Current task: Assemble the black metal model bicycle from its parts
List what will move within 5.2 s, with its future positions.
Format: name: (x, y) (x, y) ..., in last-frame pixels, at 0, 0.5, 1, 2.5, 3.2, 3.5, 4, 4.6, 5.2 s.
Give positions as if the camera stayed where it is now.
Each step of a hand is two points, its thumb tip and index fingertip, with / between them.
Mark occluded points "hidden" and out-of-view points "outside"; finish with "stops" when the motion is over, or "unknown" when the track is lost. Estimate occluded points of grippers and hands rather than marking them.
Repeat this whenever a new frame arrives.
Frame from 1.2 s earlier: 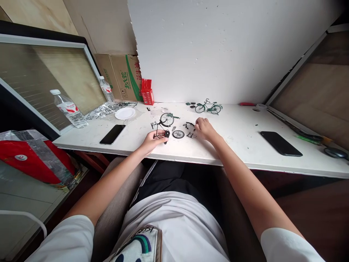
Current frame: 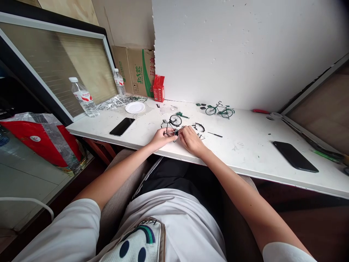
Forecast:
small black screwdriver: (215, 135) (215, 135) (215, 135) (215, 135) (215, 135) (215, 128) (191, 124) (187, 131) (186, 131)
right hand: (180, 136)/(177, 136) (180, 135)/(178, 136) (180, 136)/(178, 137) (179, 137)/(176, 135) (215, 134)/(218, 132) (217, 128)/(216, 129) (191, 123)/(188, 124) (188, 130)/(183, 131) (187, 130)/(182, 132)

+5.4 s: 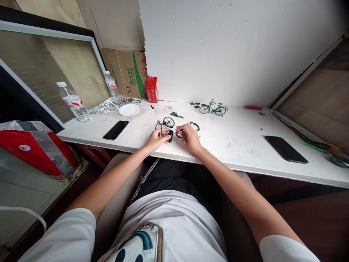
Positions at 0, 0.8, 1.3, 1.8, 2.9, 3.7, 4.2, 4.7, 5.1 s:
right hand: (182, 131)/(176, 132) (175, 133)/(176, 134) (176, 131)/(180, 136) (175, 135)/(176, 133) stops

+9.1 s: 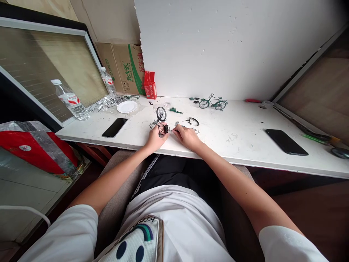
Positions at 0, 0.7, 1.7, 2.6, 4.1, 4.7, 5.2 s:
small black screwdriver: (174, 130) (175, 132) (194, 112) (193, 119) stops
right hand: (173, 131)/(174, 131) (173, 132)/(174, 136) (199, 110)/(192, 117) (194, 127)/(193, 124) (193, 127)/(193, 126) (193, 126)/(195, 125) (192, 126)/(197, 124)

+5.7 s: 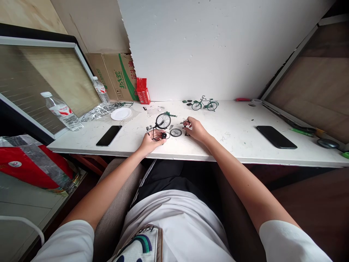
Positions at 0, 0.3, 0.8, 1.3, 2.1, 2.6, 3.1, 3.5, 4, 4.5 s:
small black screwdriver: (186, 122) (184, 117) (177, 124) (174, 132) (173, 133) (174, 133) (177, 127) (200, 112) (192, 119) (191, 120)
left hand: (167, 141)/(164, 133) (167, 138)/(162, 131) (166, 137)/(163, 131) stops
right hand: (185, 129)/(189, 126) (173, 130)/(185, 124) (167, 137)/(178, 131) (166, 138)/(176, 136) (165, 139)/(175, 136) (166, 137)/(175, 136) (166, 135)/(175, 132) (191, 121)/(198, 119) (188, 131)/(192, 125) (191, 131)/(193, 126)

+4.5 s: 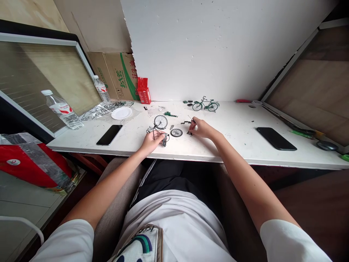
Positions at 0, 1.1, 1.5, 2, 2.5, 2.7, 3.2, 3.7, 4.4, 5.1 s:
small black screwdriver: (191, 120) (187, 120) (171, 130) (172, 135) (171, 134) (171, 135) (173, 136) (173, 136) (175, 135) (175, 124)
right hand: (191, 132)/(194, 126) (186, 130)/(187, 126) (166, 136)/(170, 134) (168, 136)/(170, 136) (167, 137)/(168, 136) (167, 137)/(167, 137) (168, 138)/(169, 136) (168, 139)/(171, 139) (172, 140)/(174, 139) (177, 126)/(172, 121)

